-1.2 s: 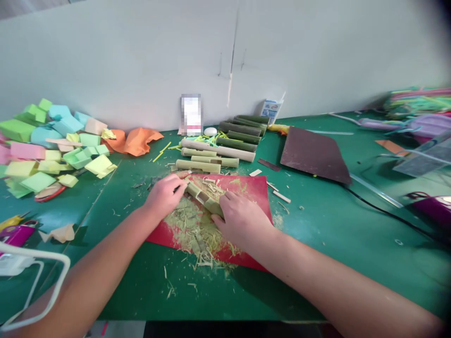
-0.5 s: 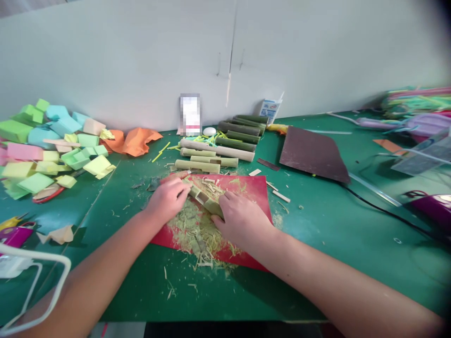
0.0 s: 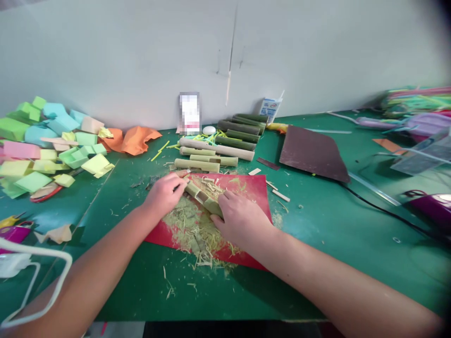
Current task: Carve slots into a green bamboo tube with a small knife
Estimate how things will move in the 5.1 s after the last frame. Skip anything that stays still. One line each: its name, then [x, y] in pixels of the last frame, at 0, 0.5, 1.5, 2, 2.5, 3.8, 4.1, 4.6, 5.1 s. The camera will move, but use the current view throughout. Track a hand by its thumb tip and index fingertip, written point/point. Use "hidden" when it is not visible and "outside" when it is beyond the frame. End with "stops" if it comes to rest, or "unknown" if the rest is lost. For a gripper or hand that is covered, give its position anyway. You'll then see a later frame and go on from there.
small blue-handled knife: [178, 187] [176, 184] [184, 196] [186, 200] [179, 191] [183, 189] [193, 198] [191, 197] [186, 188]
left hand: [190, 188]/[193, 188] [187, 186]/[191, 186] [193, 191]/[197, 190] [194, 191]/[199, 189] [187, 186]/[191, 186] [191, 186]/[196, 182] [202, 194]/[207, 190] [202, 196]/[208, 193] [194, 185]/[199, 180]
right hand: [216, 214]/[220, 209] [216, 214]/[221, 211] [220, 215]/[221, 208] [219, 215]/[221, 209] [216, 214]/[222, 210] [226, 215]/[233, 215] [221, 207]/[226, 209] [222, 211]/[229, 210] [216, 208]/[223, 206]

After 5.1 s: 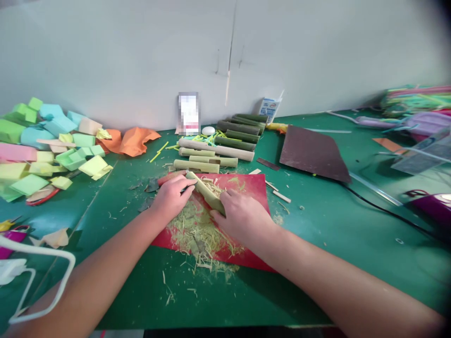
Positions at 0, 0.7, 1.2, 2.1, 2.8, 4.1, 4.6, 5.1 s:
green bamboo tube with slot: [206, 192] [207, 195] [205, 195] [209, 196] [209, 194] [211, 174] [216, 168] [223, 171]
small blue-handled knife: [185, 189] [189, 190] [197, 203] [192, 190] [191, 188] [180, 184] [189, 188] [194, 188]
left hand: [194, 186]/[198, 181] [204, 196]/[209, 194] [205, 199]/[210, 197] [204, 197]/[209, 192] [199, 186]/[205, 182] [192, 181]/[193, 176] [206, 191]/[204, 176] [202, 195]/[205, 177]
right hand: [215, 209]/[223, 208] [217, 216]/[223, 212] [218, 216]/[224, 212] [217, 218]/[225, 212] [222, 211]/[223, 208] [210, 207]/[203, 186] [206, 203]/[203, 184] unknown

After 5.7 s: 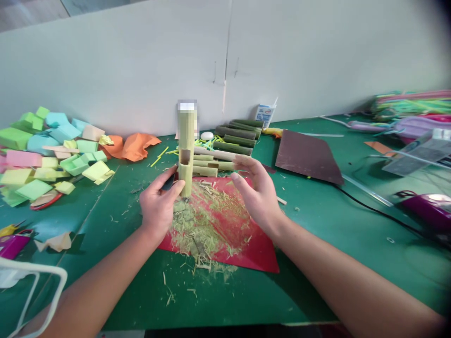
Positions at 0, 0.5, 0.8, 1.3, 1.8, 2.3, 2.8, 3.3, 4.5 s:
green bamboo tube with slot: [186, 154] [195, 158] [216, 174] [214, 188] [212, 196] [208, 202] stops
small blue-handled knife: [186, 183] [180, 176] [187, 187] [189, 191] [182, 191] [182, 190] [186, 194] [186, 191] [187, 197]
left hand: [182, 181]/[174, 166] [184, 182]/[179, 168] [193, 191]/[195, 176] [194, 194]/[199, 180] [187, 189]/[194, 179] [189, 188]/[195, 181] [197, 193]/[203, 191] stops
right hand: [234, 175]/[236, 160] [232, 178]/[238, 158] [232, 184]/[230, 158] [231, 192]/[226, 184] [225, 207]/[230, 207] [216, 218]/[224, 213] stops

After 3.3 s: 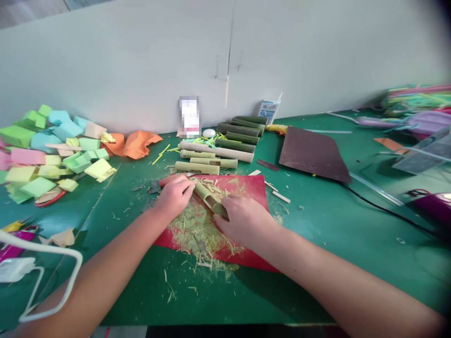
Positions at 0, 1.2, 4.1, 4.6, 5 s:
green bamboo tube with slot: [209, 199] [207, 201] [202, 193] [206, 199] [206, 201]
left hand: [198, 192]/[204, 190] [198, 191]/[203, 191] [194, 192]/[199, 188] [193, 191]/[198, 188] [191, 189]/[197, 184]

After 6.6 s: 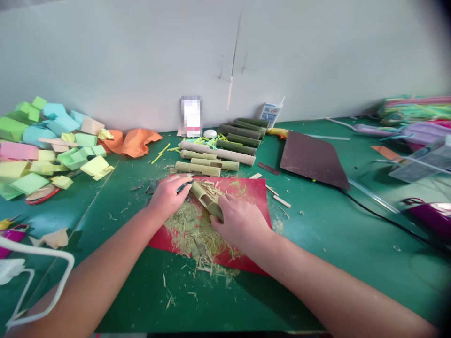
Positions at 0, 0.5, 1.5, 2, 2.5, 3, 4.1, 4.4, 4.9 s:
small blue-handled knife: [183, 187] [183, 190] [185, 191] [187, 194] [182, 188] [183, 189] [186, 199] [181, 189] [180, 188]
left hand: [190, 185]/[194, 179] [192, 187]/[196, 186] [196, 193]/[199, 194] [196, 193]/[200, 193] [194, 191]/[196, 192] [194, 190]/[198, 190] [194, 190]/[195, 193] stops

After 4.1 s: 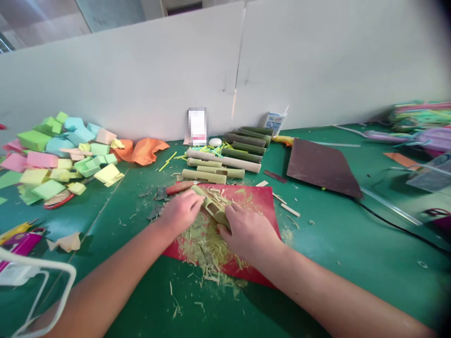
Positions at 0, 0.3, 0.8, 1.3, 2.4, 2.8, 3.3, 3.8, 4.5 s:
small blue-handled knife: [194, 206] [189, 195] [188, 195] [189, 196] [197, 208] [189, 197] [189, 196] [189, 196] [193, 203]

